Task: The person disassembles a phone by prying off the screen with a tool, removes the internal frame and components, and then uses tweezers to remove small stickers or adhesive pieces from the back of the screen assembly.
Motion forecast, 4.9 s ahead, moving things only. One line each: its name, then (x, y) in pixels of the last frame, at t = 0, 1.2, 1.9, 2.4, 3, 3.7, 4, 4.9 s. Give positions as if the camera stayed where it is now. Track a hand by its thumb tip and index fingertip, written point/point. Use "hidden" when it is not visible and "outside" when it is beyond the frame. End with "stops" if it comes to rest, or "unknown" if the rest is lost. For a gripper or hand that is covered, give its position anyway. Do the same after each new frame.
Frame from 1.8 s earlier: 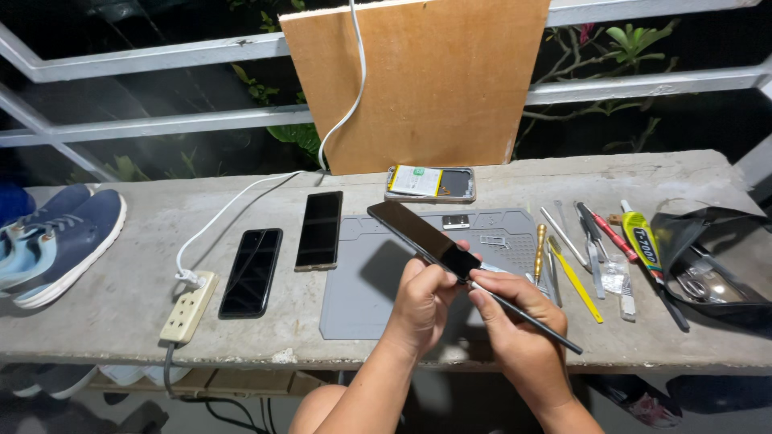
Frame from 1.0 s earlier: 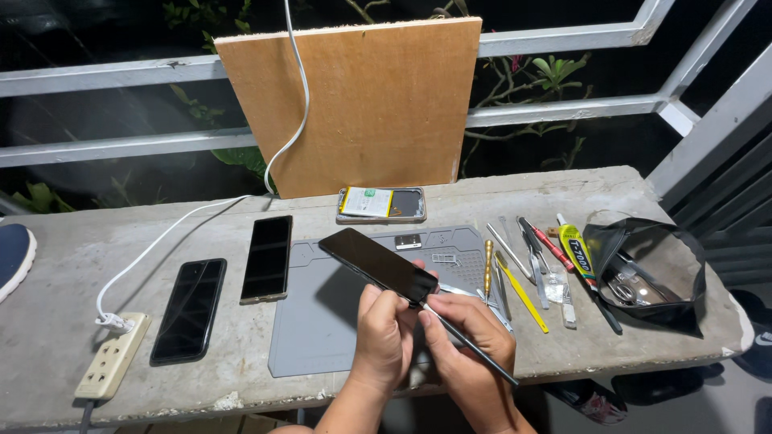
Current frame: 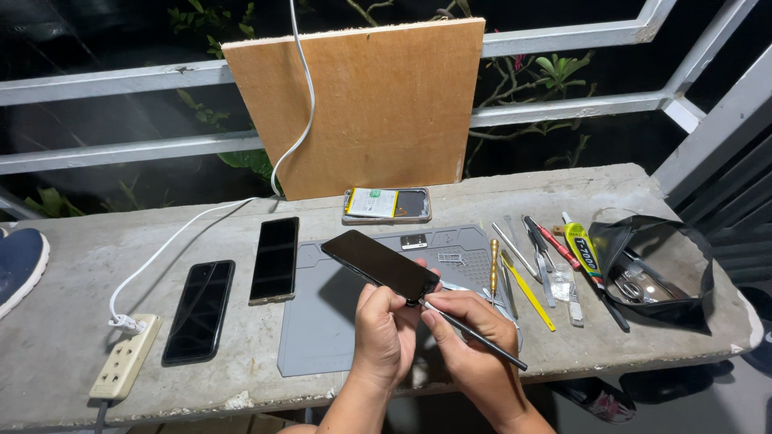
phone screen assembly with orange flex cable: (380, 264) (387, 267) (385, 260) (389, 263) (389, 260) (401, 265) (401, 263) (415, 290)
phone internal frame: (379, 270) (386, 273) (384, 266) (388, 268) (388, 264) (401, 271) (401, 269) (412, 301)
black-handled pry knife: (473, 335) (481, 337) (490, 325) (484, 330) (495, 328) (504, 320) (502, 335) (490, 343)
left hand: (403, 298)/(419, 269) (403, 302)/(412, 282) (404, 301)/(410, 272) (397, 300)/(407, 279) (404, 309)/(412, 261) (394, 304)/(421, 269) (396, 308)/(418, 272) (382, 296)/(436, 296)
right hand: (428, 315)/(428, 302) (437, 319)/(436, 306) (444, 309)/(444, 296) (437, 315)/(439, 298) (449, 307)/(451, 293) (457, 305)/(454, 296) (452, 314)/(452, 300) (445, 325)/(438, 310)

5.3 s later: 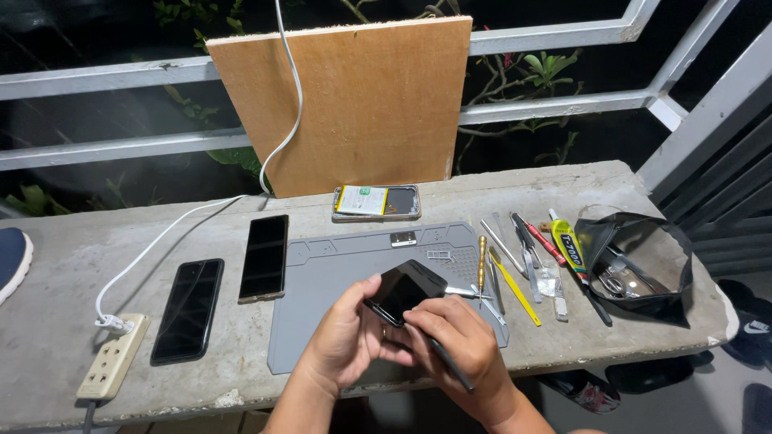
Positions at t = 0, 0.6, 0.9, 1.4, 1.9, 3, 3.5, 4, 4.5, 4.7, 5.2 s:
phone screen assembly with orange flex cable: (407, 289) (397, 289) (402, 282) (394, 285) (394, 281) (376, 286) (371, 287) (374, 283) (368, 276) (368, 277) (379, 268)
phone internal frame: (399, 300) (390, 301) (394, 295) (384, 291) (382, 285) (360, 296) (360, 299) (363, 294) (354, 290) stops
black-handled pry knife: (443, 354) (431, 368) (436, 359) (453, 337) (443, 363) (441, 359) (438, 348) (446, 339) (447, 346) (445, 339) (451, 332)
left hand: (379, 279)/(415, 301) (377, 283)/(397, 306) (386, 287)/(376, 262) (401, 311)/(375, 248) (392, 298)/(371, 253) (354, 294)/(341, 258) (349, 289)/(340, 257) (387, 299)/(341, 255) (366, 286)/(330, 254) (365, 287)/(329, 253) (372, 295)/(333, 269)

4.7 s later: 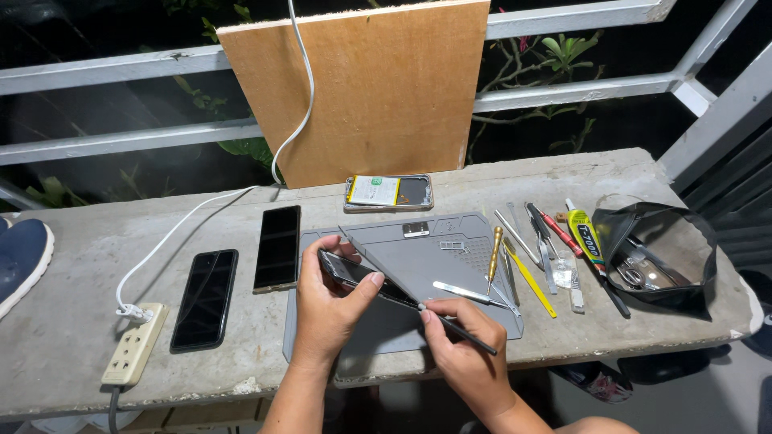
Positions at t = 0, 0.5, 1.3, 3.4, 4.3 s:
phone screen assembly with orange flex cable: (380, 266) (391, 258) (391, 257) (386, 252) (450, 245)
black-handled pry knife: (457, 329) (463, 321) (478, 317) (449, 317) (449, 317)
left hand: (377, 276)/(341, 242) (384, 284)/(344, 259) (380, 281)/(336, 261) (385, 275)/(340, 246) (381, 297)/(344, 258)
right hand: (428, 313)/(427, 307) (431, 307)/(430, 309) (453, 304)/(451, 291) unknown

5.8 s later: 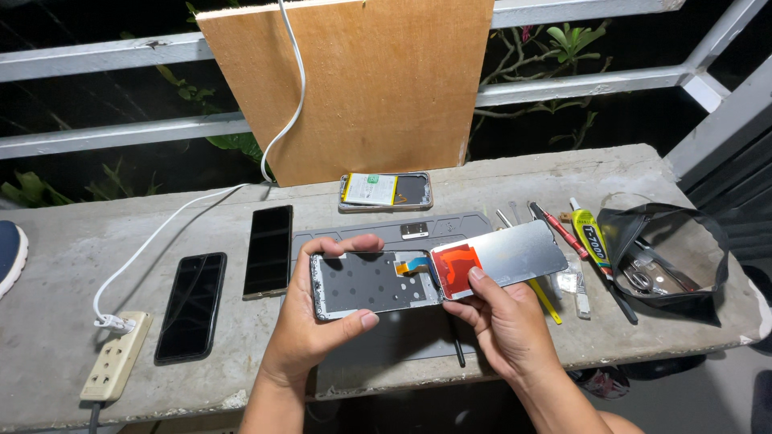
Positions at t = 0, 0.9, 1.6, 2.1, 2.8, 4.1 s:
phone screen assembly with orange flex cable: (499, 259) (499, 259) (503, 258) (511, 251) (495, 269) (482, 259)
phone internal frame: (374, 282) (371, 277) (366, 277) (360, 278) (358, 269) (366, 302)
left hand: (373, 316)/(340, 259) (365, 299)/(337, 252) (360, 299)/(332, 250) (360, 309)/(333, 253) (355, 297)/(350, 243) (369, 285)/(358, 262)
right hand: (471, 271)/(464, 268) (466, 274)/(454, 296) (472, 269)/(456, 258) (489, 264)/(479, 274) (463, 276)/(458, 271) (476, 273)/(473, 262)

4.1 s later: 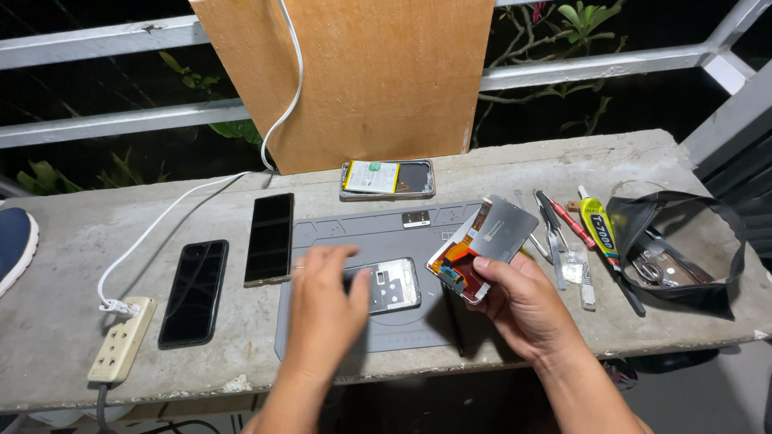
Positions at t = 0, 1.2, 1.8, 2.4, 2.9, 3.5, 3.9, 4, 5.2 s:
phone screen assembly with orange flex cable: (484, 248) (504, 252) (495, 256) (486, 257) (494, 245) stops
left hand: (368, 274)/(358, 250) (466, 294)/(468, 300) (464, 296)/(461, 303) (452, 308)/(451, 312) (439, 310)/(444, 311) (436, 293)/(420, 315) (442, 280)/(457, 252) (446, 287)/(465, 261) (439, 305)/(448, 289)
right hand: (477, 262)/(475, 252) (493, 266)/(485, 257) (490, 269)/(481, 263) (484, 273)/(470, 259) (487, 259)/(503, 268) (494, 260)/(502, 254) (484, 271)/(470, 253) (483, 275)/(469, 257) (483, 274)/(481, 263)

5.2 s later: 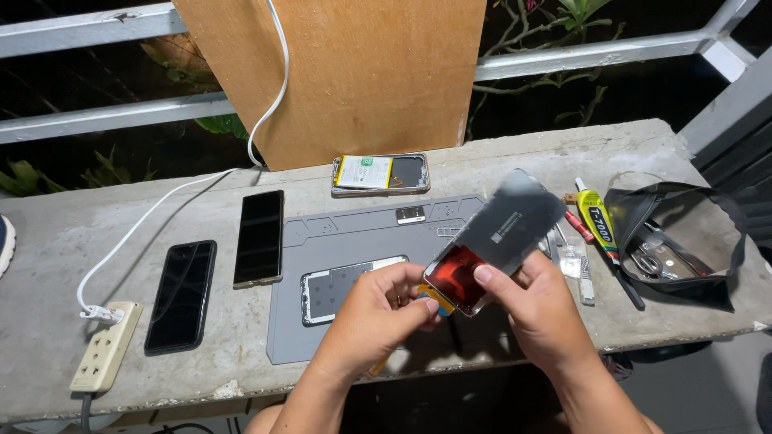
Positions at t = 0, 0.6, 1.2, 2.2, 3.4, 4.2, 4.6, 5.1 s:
phone screen assembly with orange flex cable: (493, 241) (468, 245) (468, 242) (467, 243) (477, 231) (375, 199) stops
black-handled pry knife: (451, 331) (451, 331) (451, 331) (451, 331) (451, 331) (451, 331) (442, 288) (549, 241)
left hand: (434, 303)/(442, 286) (439, 305)/(446, 269) (439, 306)/(441, 270) (424, 293)/(444, 289) (422, 310)/(447, 281) (374, 240)/(381, 235) stops
right hand: (479, 270)/(476, 259) (469, 264)/(473, 245) (468, 264)/(464, 239) (466, 264)/(465, 230) (473, 258)/(479, 222) (467, 279)/(459, 265) (451, 302)/(455, 283) (536, 257)/(532, 238)

